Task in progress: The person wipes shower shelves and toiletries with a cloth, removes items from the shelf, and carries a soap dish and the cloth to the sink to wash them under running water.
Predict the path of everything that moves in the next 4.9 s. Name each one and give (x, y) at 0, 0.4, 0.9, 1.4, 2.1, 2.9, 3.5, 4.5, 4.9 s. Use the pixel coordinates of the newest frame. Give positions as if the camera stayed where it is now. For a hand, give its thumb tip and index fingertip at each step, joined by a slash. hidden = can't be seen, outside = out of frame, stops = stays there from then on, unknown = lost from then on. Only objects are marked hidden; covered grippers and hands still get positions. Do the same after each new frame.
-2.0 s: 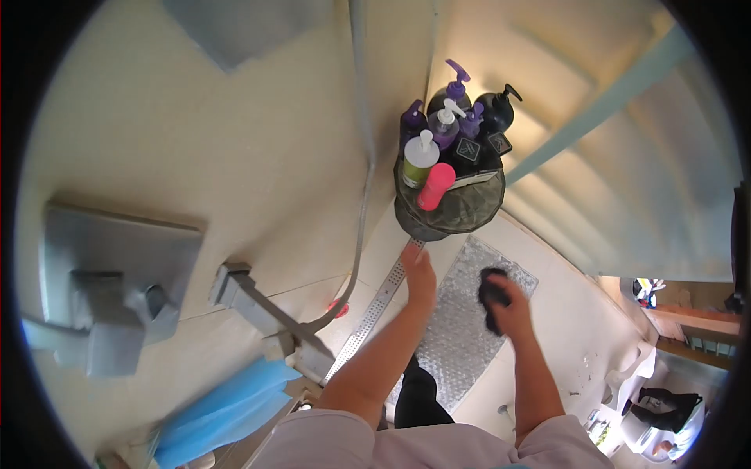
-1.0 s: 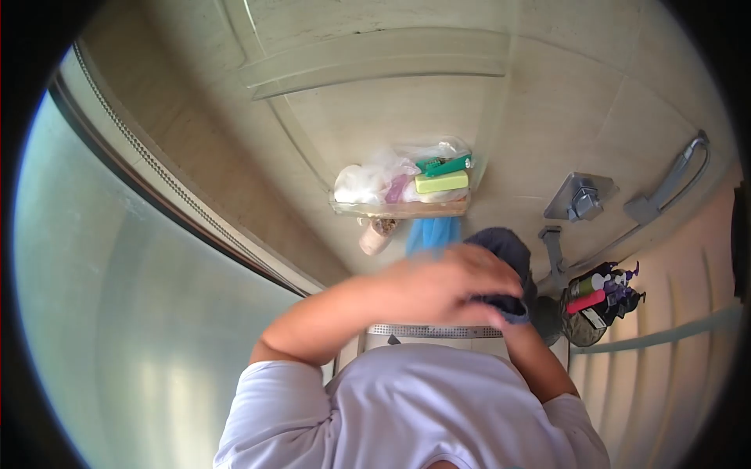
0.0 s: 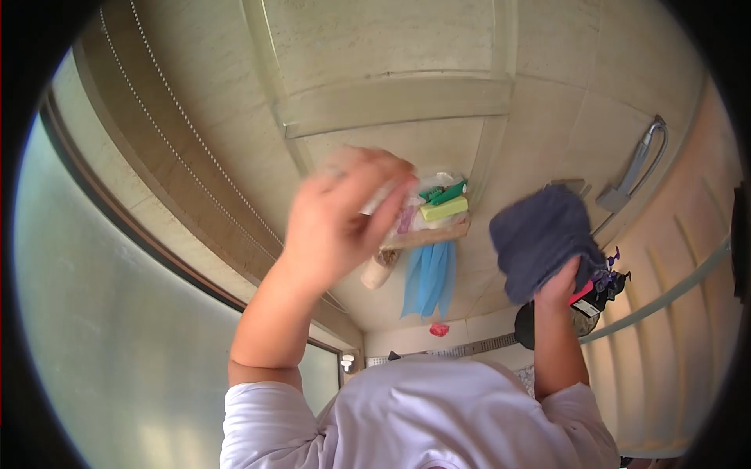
dark gray cloth: (542, 238) (411, 115) (559, 143) (517, 232) (484, 233) (485, 234) (478, 245) (467, 263) (451, 266)
green brush with white bristles: (432, 192) (432, 192) (432, 192) (431, 183) (431, 169) (442, 196) (452, 225) (435, 197) (431, 196)
green scrub brush: (447, 195) (447, 195) (447, 195) (447, 195) (447, 195) (458, 180) (489, 213) (449, 249) (453, 244)
left hand: (397, 186)/(398, 166) (313, 93)/(314, 95) (314, 104)/(307, 100) (445, 195)/(446, 183) (435, 178)/(446, 166) (443, 186)/(447, 174) (465, 234)/(467, 202) (439, 192)/(442, 174) (434, 186)/(433, 167)
right hand: (581, 249)/(556, 213) (363, 119)/(369, 88) (539, 119)/(537, 109) (545, 213)/(529, 206) (501, 211)/(484, 209) (499, 212)/(479, 210) (485, 209)/(481, 204) (439, 249)/(447, 248) (459, 230)/(447, 228)

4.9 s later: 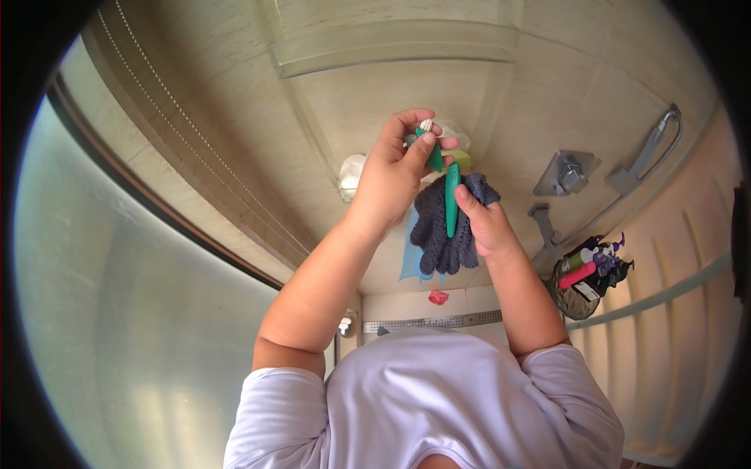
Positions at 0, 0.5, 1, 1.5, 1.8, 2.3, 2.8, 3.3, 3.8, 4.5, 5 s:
dark gray cloth: (448, 223) (465, 205) (447, 223) (472, 208) (499, 208) (503, 219) (501, 226) (498, 219) (487, 194) (513, 208) (516, 210)
green brush with white bristles: (429, 145) (437, 162) (402, 155) (378, 40) outside (324, 13) (291, 36) (318, 45) stops
green scrub brush: (452, 199) (440, 197) (420, 183) (388, 63) outside (284, 38) (296, 52) stops
light green soap bar: (460, 162) (460, 162) (460, 162) (460, 162) (460, 162) (460, 162) (460, 162) (460, 162) (460, 162) (459, 156) (480, 154)
left hand: (432, 135)/(433, 117) (445, 166)/(441, 139) (414, 157)/(411, 130) (423, 189)/(464, 160) outside (315, 31)/(320, 23) (308, 37)/(290, 40) (321, 23)/(303, 22) (328, 6)/(312, 11) (451, 167)/(454, 149) (454, 162)/(474, 138)
right hand: (459, 185)/(446, 182) (436, 188)/(434, 177) (428, 207)/(431, 188) (462, 177)/(459, 169) (503, 180)/(493, 168) (516, 186)/(506, 179) (512, 193)/(502, 186) (509, 187)/(498, 178) (495, 158)/(488, 153) (523, 175)/(520, 171) (527, 177)/(523, 173)

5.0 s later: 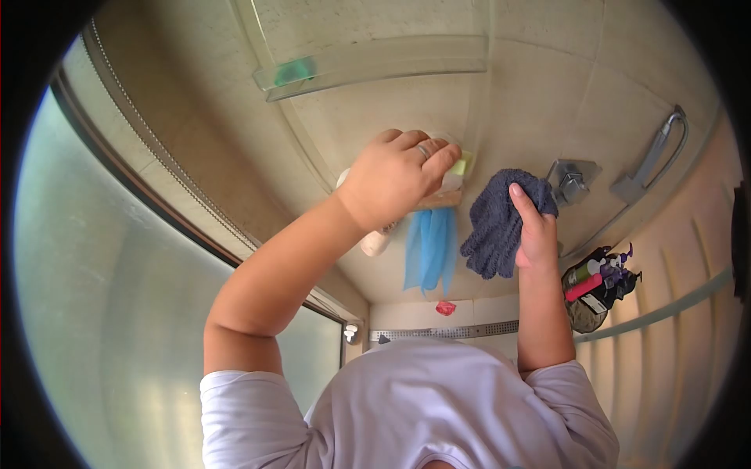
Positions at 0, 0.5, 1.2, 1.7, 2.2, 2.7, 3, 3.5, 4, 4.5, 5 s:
dark gray cloth: (502, 220) (498, 223) (513, 227) (497, 213) (467, 188) (457, 191) (456, 191) (459, 190) (460, 190) stops
light green soap bar: (459, 165) (411, 6) (453, 52) stops
small purple soap: (394, 184) (394, 184) (394, 184) (394, 184) (394, 184) (399, 182) (402, 181) (399, 161) outside (459, 27) (463, 28)
left hand: (435, 174)/(454, 149) outside (437, 36)/(426, 46) (400, 175)/(407, 160) (361, 148)/(375, 139) (395, 184)/(394, 180) (395, 186)/(395, 179) (383, 174)/(388, 169) outside/(397, 3) (466, 16)/(460, 31) (435, 52)/(430, 29)
right hand: (514, 187)/(510, 182) (513, 186)/(505, 181) (519, 194)/(512, 190) (498, 181)/(494, 176) (436, 188)/(444, 172) (426, 185)/(440, 182) (427, 186)/(439, 180) (431, 181)/(442, 178) (433, 181)/(441, 177) (433, 184)/(443, 173) (435, 188)/(443, 182)

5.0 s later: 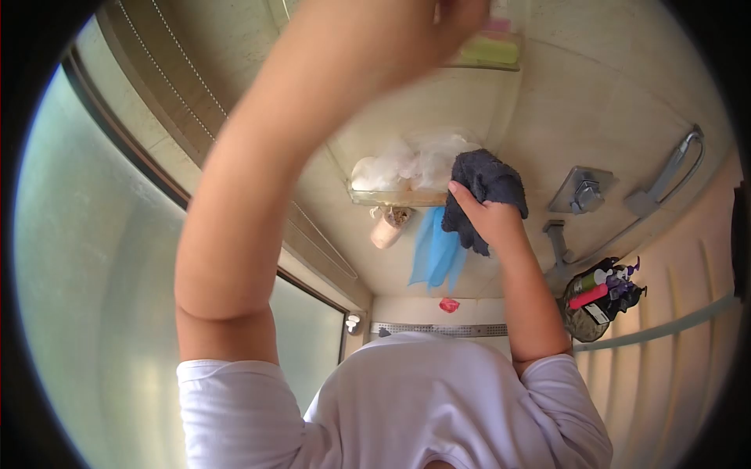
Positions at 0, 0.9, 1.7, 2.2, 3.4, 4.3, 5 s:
dark gray cloth: (483, 192) (464, 164) (464, 163) (463, 165) (475, 169) (488, 185) (458, 169)
white soap bar: (371, 175) (369, 185) (388, 85) outside (422, 37) stops
translucent white bag with soap scraps: (422, 164) (422, 164) (422, 164) (422, 164) (422, 164) (403, 129) (398, 148)
left hand: (472, 44)/(468, 21) (374, 191)/(371, 175) (376, 175)/(387, 158) outside (367, 155)/(373, 146) (397, 123)/(388, 108) (404, 145)/(391, 127)
right hand: (454, 186)/(463, 179) (437, 160)/(438, 142) (438, 156)/(438, 144) (437, 159)/(438, 143) (455, 167)/(449, 154) (451, 178)/(466, 155) (420, 160)/(431, 143)

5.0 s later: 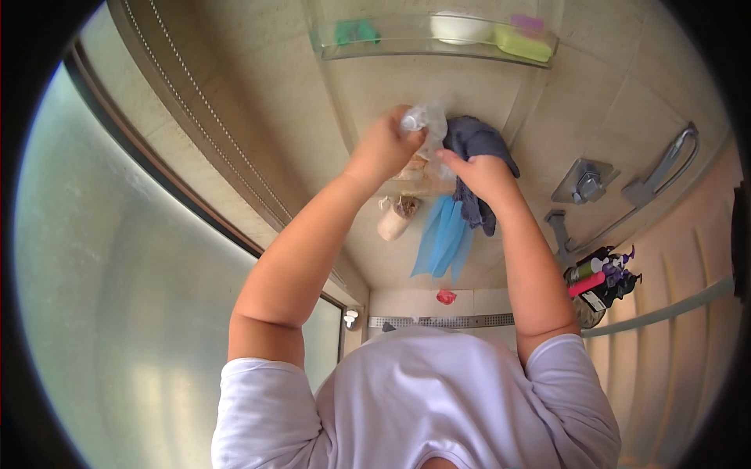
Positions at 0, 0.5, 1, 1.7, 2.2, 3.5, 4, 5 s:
dark gray cloth: (479, 158) (539, 184) (530, 185) (499, 187) (538, 220) (508, 259) (522, 253) (465, 274)
translucent white bag with soap scraps: (427, 135) (463, 143) (446, 119) (504, 124) (553, 162) (538, 211) (556, 210) (473, 233)
white mesh pouch with hook: (468, 155) (468, 155) (468, 155) (470, 149) (471, 146) (527, 170) (543, 179) hidden
left hand: (427, 133)/(410, 115) (437, 139)/(444, 121) (424, 87)/(420, 76) (507, 138)/(492, 105) (456, 144)/(466, 121) (508, 213)/(528, 191) (438, 156)/(441, 153) (403, 154)/(410, 154)
right hand: (442, 149)/(451, 132) (531, 155)/(536, 153) (505, 168)/(514, 164) (492, 148)/(494, 127) (555, 173)/(558, 156) (548, 204)/(533, 192) (569, 206)/(548, 195) (479, 225)/(473, 218)

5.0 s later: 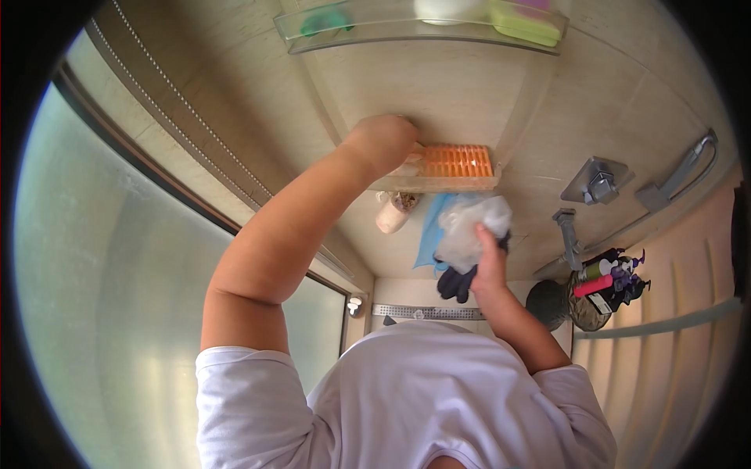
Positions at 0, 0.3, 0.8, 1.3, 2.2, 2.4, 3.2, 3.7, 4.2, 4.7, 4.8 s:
dark gray cloth: (462, 274) (426, 259) (407, 243) (396, 243) (419, 252) (440, 275) (454, 272) (456, 273) (463, 262) (479, 263) (486, 262)
translucent white bag with soap scraps: (472, 232) (409, 222) (391, 213) (384, 210) (399, 220) (428, 232) (474, 231) (471, 231) (489, 228) (509, 229) (517, 230)
white mesh pouch with hook: hidden hidden hidden hidden hidden hidden (464, 211) (461, 211) (477, 206) (502, 202) (511, 205)
left hand: (399, 146)/(407, 145) (404, 152)/(398, 147) (408, 154)/(413, 146) (404, 156)/(411, 150) (393, 141)/(405, 136) (369, 213)/(378, 212) (434, 180)/(423, 163) (422, 173)/(424, 166) (420, 179)/(421, 170) (464, 183)/(465, 165) (475, 186)/(475, 169)
right hand: (479, 224)/(475, 215) (419, 214)/(417, 213) (403, 188)/(405, 181) (399, 187)/(395, 182) (411, 207)/(414, 200) (437, 227)/(435, 216) (488, 226)/(469, 218) (487, 224)/(465, 220) (504, 222)/(484, 213) (525, 228)/(504, 218) (532, 231)/(513, 220)

